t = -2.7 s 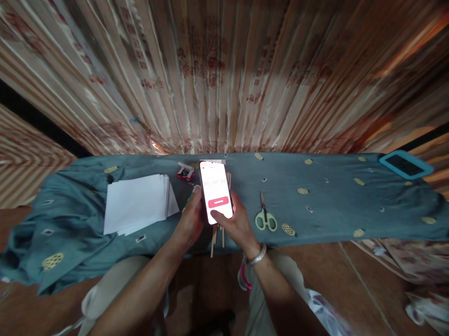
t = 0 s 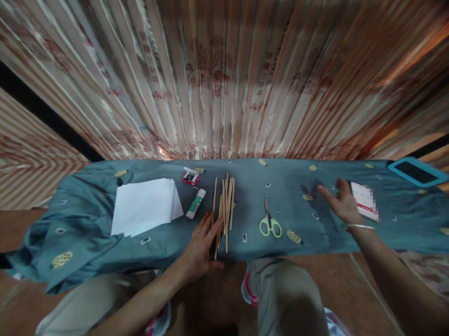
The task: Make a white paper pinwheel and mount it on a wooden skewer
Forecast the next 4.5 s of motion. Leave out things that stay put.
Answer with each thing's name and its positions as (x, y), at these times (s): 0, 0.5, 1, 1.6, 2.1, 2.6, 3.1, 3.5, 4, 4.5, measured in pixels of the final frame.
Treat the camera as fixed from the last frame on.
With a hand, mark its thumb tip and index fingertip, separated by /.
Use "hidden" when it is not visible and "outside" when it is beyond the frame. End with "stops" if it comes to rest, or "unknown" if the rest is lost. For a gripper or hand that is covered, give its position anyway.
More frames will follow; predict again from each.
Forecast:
bunch of wooden skewers: (225, 207) (223, 214) (221, 212) (208, 206) (190, 211) (192, 193) (187, 209) (180, 212) stops
green and white glue stick: (196, 203) (196, 203) (196, 203) (185, 195) (185, 196) (198, 195) (188, 195) (177, 204) stops
left hand: (221, 267)/(222, 218) (216, 260)/(222, 219) (216, 231)/(215, 204) (182, 207)/(184, 189) (183, 208)/(184, 190) (199, 215)/(202, 196) (195, 222)/(188, 194) (167, 224)/(170, 208) (159, 219)/(166, 217) (153, 212)/(156, 213)
right hand: (307, 186)/(321, 178) (213, 186)/(217, 176) (219, 206)/(229, 189) (203, 204)/(209, 184) (200, 200)/(194, 188) (201, 199)/(200, 193) (189, 196)/(192, 187) (187, 196)/(188, 190) (198, 202)/(196, 195) (198, 202)/(196, 194)

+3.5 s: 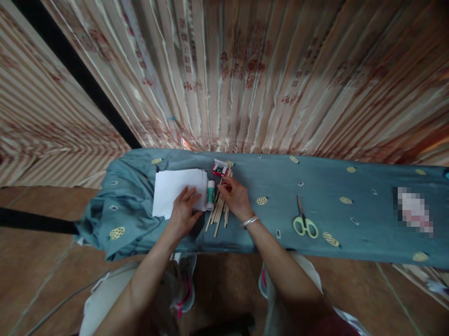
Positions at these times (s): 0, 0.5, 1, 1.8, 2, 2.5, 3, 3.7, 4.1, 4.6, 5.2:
square white paper sheet: (179, 191) (179, 191) (181, 191) (203, 183) (241, 199) (261, 190) (267, 214) (259, 206) (256, 205) (252, 207) (250, 207)
left hand: (199, 211)/(202, 196) (196, 205)/(201, 204) (192, 198)/(193, 200) (185, 172)/(184, 173) (213, 180)/(210, 181) (254, 191)/(247, 186) (266, 231)/(268, 232) (251, 215)/(249, 194) (251, 228)/(260, 218) (255, 243)/(261, 224) (254, 245)/(260, 224)
right hand: (220, 186)/(220, 180) (230, 193)/(227, 186) (230, 193)/(228, 185) (246, 181)/(245, 170) (283, 179)/(261, 176) (285, 188)/(282, 182) (295, 224)/(286, 196) (273, 208)/(269, 192) (270, 211)/(261, 198) (265, 215)/(256, 201) (262, 215)/(254, 202)

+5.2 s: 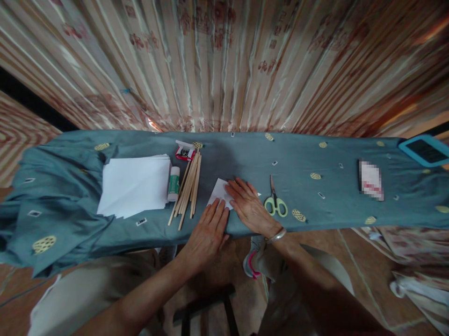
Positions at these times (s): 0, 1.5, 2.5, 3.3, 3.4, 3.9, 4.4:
square white paper sheet: (221, 193) (241, 200) (226, 204) (223, 204) (223, 204) (225, 205) (229, 203)
left hand: (225, 232)/(230, 210) (231, 229)/(235, 211) (231, 232)/(240, 217) (229, 235)/(238, 223) (229, 234)/(238, 223) (220, 229)/(227, 214) (217, 228)/(225, 210)
right hand: (232, 201)/(224, 188) (264, 211)/(254, 205) (224, 198)/(221, 200) (219, 198)/(216, 200) (219, 198)/(217, 200) (219, 199)/(217, 199) (230, 189)/(226, 186)

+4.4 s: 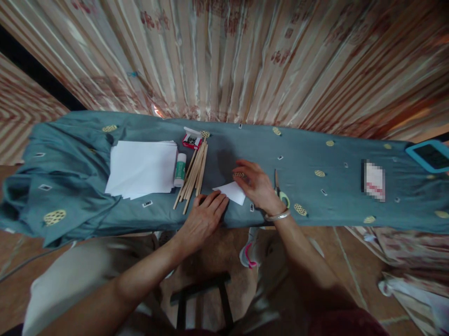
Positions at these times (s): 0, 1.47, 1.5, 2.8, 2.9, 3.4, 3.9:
right hand: (235, 178)/(231, 175) (250, 209)/(236, 197) (250, 210)/(236, 197) (243, 205)/(242, 188) (246, 203)/(244, 186) (244, 208)/(242, 193) (244, 212)/(240, 198)

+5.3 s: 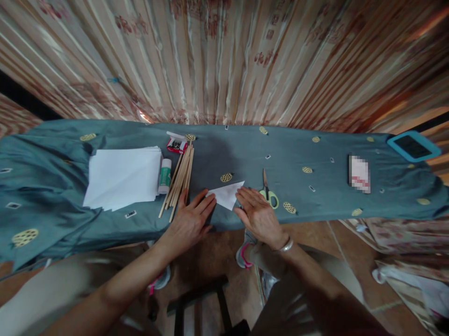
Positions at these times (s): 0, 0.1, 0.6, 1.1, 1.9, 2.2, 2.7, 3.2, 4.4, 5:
square white paper sheet: (227, 195) (227, 195) (226, 195) (221, 194) (208, 182) (205, 188) (205, 191) (211, 187) (222, 173) (230, 185)
left hand: (208, 222)/(218, 202) (208, 221)/(218, 202) (212, 223)/(217, 201) (204, 199)/(203, 174) (209, 186)/(212, 184) (207, 187)/(205, 179) (207, 186)/(204, 178) (200, 177)/(196, 169) (191, 174)/(189, 178) (206, 175)/(201, 165)
right hand: (234, 209)/(233, 196) (236, 202)/(236, 190) (235, 195)/(234, 181) (236, 187)/(235, 189) (234, 193)/(231, 191) (231, 182)/(226, 177) (225, 187)/(225, 185) (233, 183)/(232, 183) (252, 168)/(254, 177) (251, 175)/(253, 182)

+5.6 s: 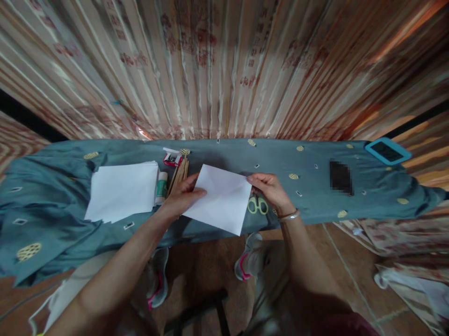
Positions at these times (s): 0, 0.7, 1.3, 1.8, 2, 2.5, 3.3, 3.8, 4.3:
square white paper sheet: (220, 199) (192, 157) (192, 147) (180, 142) (178, 141) (189, 146) stops
green-handled scissors: (257, 201) (254, 200) (245, 196) (220, 193) (212, 198) (213, 200) (213, 195) stops
left hand: (208, 191)/(206, 174) (189, 171)/(171, 153) (196, 170)/(167, 150) (191, 167)/(155, 147) (189, 167)/(152, 148) (200, 173)/(164, 150) (203, 178)/(168, 154) stops
right hand: (247, 178)/(247, 185) (253, 199)/(260, 196) (251, 202)/(249, 192) (221, 202)/(218, 194) (212, 210)/(208, 199) (215, 203)/(202, 198) (215, 198)/(203, 199) (212, 200)/(202, 199) (206, 203)/(201, 199)

